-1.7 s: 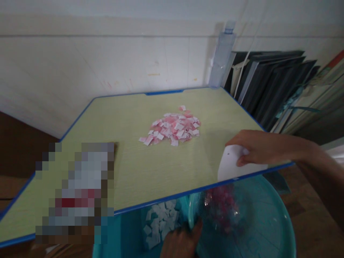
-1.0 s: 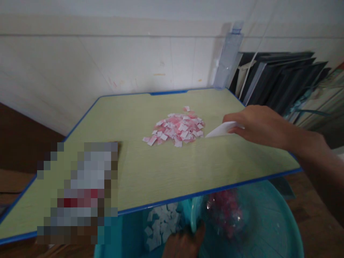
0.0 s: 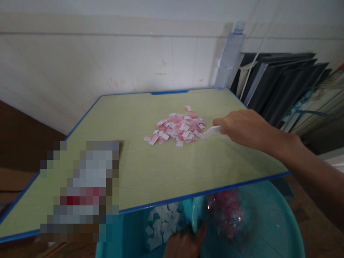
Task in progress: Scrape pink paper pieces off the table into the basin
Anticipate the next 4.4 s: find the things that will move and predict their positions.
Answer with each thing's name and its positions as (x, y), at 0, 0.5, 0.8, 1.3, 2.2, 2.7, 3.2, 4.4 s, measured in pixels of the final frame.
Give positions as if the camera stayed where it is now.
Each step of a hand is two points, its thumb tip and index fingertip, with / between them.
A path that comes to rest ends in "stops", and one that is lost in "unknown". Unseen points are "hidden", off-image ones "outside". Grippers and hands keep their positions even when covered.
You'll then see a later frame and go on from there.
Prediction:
white plastic scraper card: (214, 131) (223, 137) (228, 146) (223, 139) (224, 159) (192, 188) hidden (219, 133)
white paper square: (202, 135) (207, 143) (207, 144) (207, 144) (207, 163) (181, 179) hidden hidden
left hand: (190, 251)/(204, 223) (189, 251)/(203, 223) (189, 253)/(203, 223) (190, 254)/(204, 223) (190, 255)/(203, 223) (190, 257)/(204, 223) (196, 257)/(206, 223) (190, 250)/(206, 224)
right hand: (226, 127)/(220, 131) (234, 134)/(229, 139) (240, 142)/(231, 147) (235, 136)/(229, 140) (236, 157)/(222, 159) (197, 182)/(198, 189) unknown

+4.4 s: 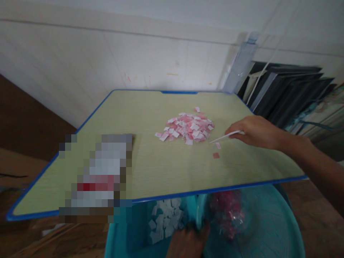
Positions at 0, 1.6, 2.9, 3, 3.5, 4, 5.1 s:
white plastic scraper card: (227, 135) (244, 168) (248, 164) (258, 153) (260, 152) (242, 156) (232, 176)
pink paper square: (216, 156) (219, 179) (238, 176) (238, 176) (238, 176) (238, 176) hidden
left hand: (191, 247)/(207, 224) (192, 256)/(206, 223) (191, 252)/(205, 221) (189, 252)/(204, 221) stops
right hand: (230, 137)/(228, 141) (247, 170)/(238, 176) (255, 162)/(256, 166) (260, 157)/(261, 157) (257, 152)/(253, 148) (240, 158)/(235, 155) (244, 174)/(233, 171)

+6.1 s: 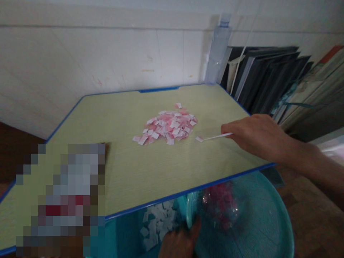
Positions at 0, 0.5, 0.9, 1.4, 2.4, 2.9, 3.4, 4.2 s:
white plastic scraper card: (219, 136) (214, 140) (222, 150) (220, 169) (204, 166) (209, 169) (219, 151) (165, 197)
small white paper scrap: (199, 139) (198, 139) (204, 157) (201, 173) (190, 172) (190, 170) (204, 151) (152, 200)
left hand: (186, 249)/(199, 219) (185, 251)/(199, 218) (186, 252)/(199, 218) (188, 253)/(199, 218) (188, 257)/(200, 217) (188, 256)/(201, 219) (188, 257)/(201, 218) outside/(204, 223)
right hand: (230, 132)/(229, 139) (232, 134)/(225, 141) (235, 147)/(232, 151) (232, 166)/(228, 171) (216, 163)/(211, 170) (226, 162)/(218, 172) (237, 154)/(226, 157) (179, 188)/(181, 198)

